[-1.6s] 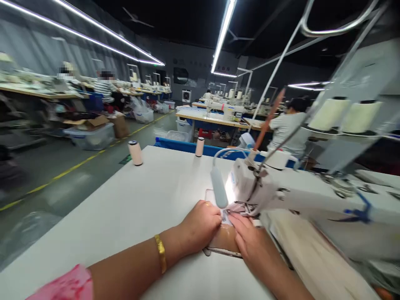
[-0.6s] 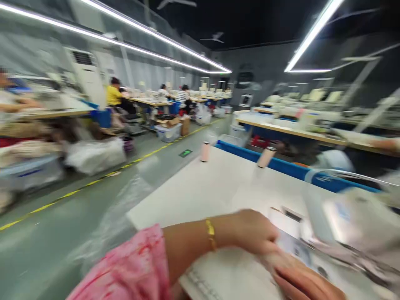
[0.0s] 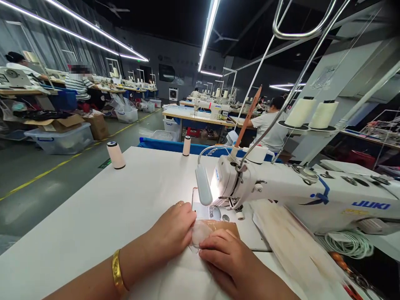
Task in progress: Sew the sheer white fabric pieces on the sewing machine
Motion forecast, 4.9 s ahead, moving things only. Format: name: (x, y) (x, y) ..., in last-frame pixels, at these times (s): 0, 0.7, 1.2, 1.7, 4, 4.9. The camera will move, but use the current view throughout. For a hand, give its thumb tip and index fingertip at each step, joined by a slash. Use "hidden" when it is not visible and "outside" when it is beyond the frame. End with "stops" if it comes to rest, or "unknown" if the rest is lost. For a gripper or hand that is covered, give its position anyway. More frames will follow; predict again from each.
sheer white fabric piece: (199, 242) (213, 245) (214, 243) (213, 243) (210, 244) (217, 238)
left hand: (187, 228)/(189, 232) (207, 231)/(216, 224) (205, 224)/(221, 222) (207, 221)/(221, 225) (211, 244)/(206, 248) (208, 230)/(213, 230)
right hand: (213, 263)/(198, 260) (219, 232)/(220, 240) (220, 232)/(222, 241) (219, 230)/(220, 240) (221, 241)/(215, 242) (226, 224)/(213, 216)

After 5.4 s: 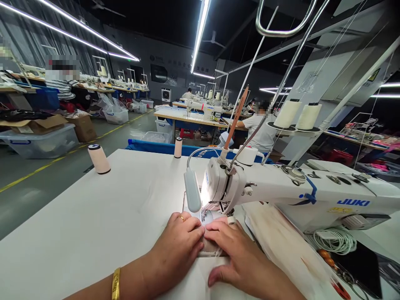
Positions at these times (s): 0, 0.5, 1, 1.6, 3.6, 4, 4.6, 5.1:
sheer white fabric piece: (208, 246) (211, 225) (210, 225) (208, 236) (205, 231) (205, 228) (204, 227) (204, 231)
left hand: (197, 239)/(206, 240) (201, 223)/(206, 231) (202, 226)/(202, 235) (201, 238)/(205, 248) (194, 224)/(195, 234) (197, 220)/(198, 228) (198, 246)/(197, 245) (200, 244)/(198, 253)
right hand: (207, 266)/(206, 243) (222, 223)/(212, 224) (223, 226)/(212, 224) (211, 261)/(215, 257) (212, 239)/(209, 240) (212, 235)/(206, 232) (214, 242)/(202, 237) (217, 242)/(208, 245)

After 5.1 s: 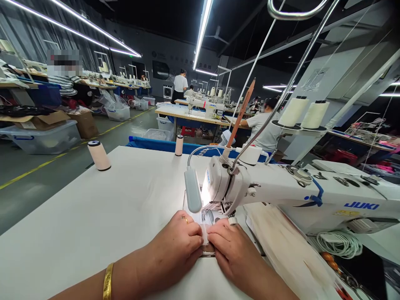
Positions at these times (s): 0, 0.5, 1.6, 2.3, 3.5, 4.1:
sheer white fabric piece: (204, 231) (203, 230) (202, 221) outside (140, 195) (132, 204)
left hand: (200, 244)/(198, 254) (194, 242)/(197, 253) (192, 222)/(193, 232) (136, 282)/(136, 294) (130, 180)/(128, 184) (131, 181)/(127, 186)
right hand: (217, 242)/(208, 245) (218, 239)/(206, 238) (214, 228)/(203, 215) (150, 295)/(165, 282) (159, 170)/(163, 170) (137, 205)/(136, 199)

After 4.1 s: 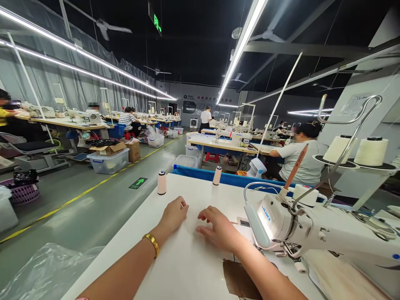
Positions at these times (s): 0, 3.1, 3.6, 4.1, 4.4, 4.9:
sheer white fabric piece: (193, 225) (190, 215) stops
left hand: (189, 204)/(185, 208) outside outside (264, 288)/(249, 293) (269, 294)/(262, 290) (281, 286)/(267, 287)
right hand: (200, 227)/(199, 222) outside unknown

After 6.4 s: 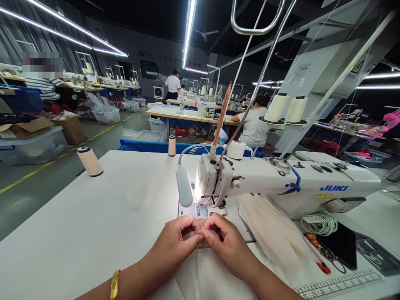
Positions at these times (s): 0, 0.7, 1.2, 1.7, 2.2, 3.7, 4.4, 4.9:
left hand: (206, 233)/(200, 238) (204, 233)/(197, 236) (207, 233)/(202, 235) (205, 234)/(197, 235) (202, 237)/(196, 238) (205, 235)/(200, 237) (203, 229)/(208, 228) (205, 232)/(202, 238)

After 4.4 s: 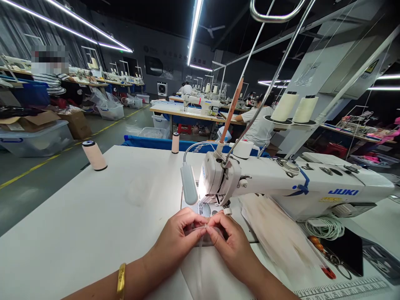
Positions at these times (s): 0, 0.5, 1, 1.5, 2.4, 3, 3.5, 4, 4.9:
sheer white fabric piece: (205, 254) (206, 254) (205, 255) (212, 278) (204, 242) (206, 237) (203, 247) (209, 222) (205, 231)
left hand: (207, 227)/(211, 226) (208, 230)/(205, 236) (207, 229)/(207, 234) (217, 264)/(204, 271) (200, 225)/(201, 234) (198, 231)/(203, 226) (195, 266)/(195, 252) (193, 226)/(199, 222) unknown
right hand: (210, 227)/(210, 234) (209, 228)/(209, 232) (208, 229)/(209, 234) (215, 250)/(221, 258) (212, 227)/(201, 225) (214, 220)/(203, 215) (205, 272)/(204, 239) (218, 219)/(212, 224) (212, 238)/(219, 247)

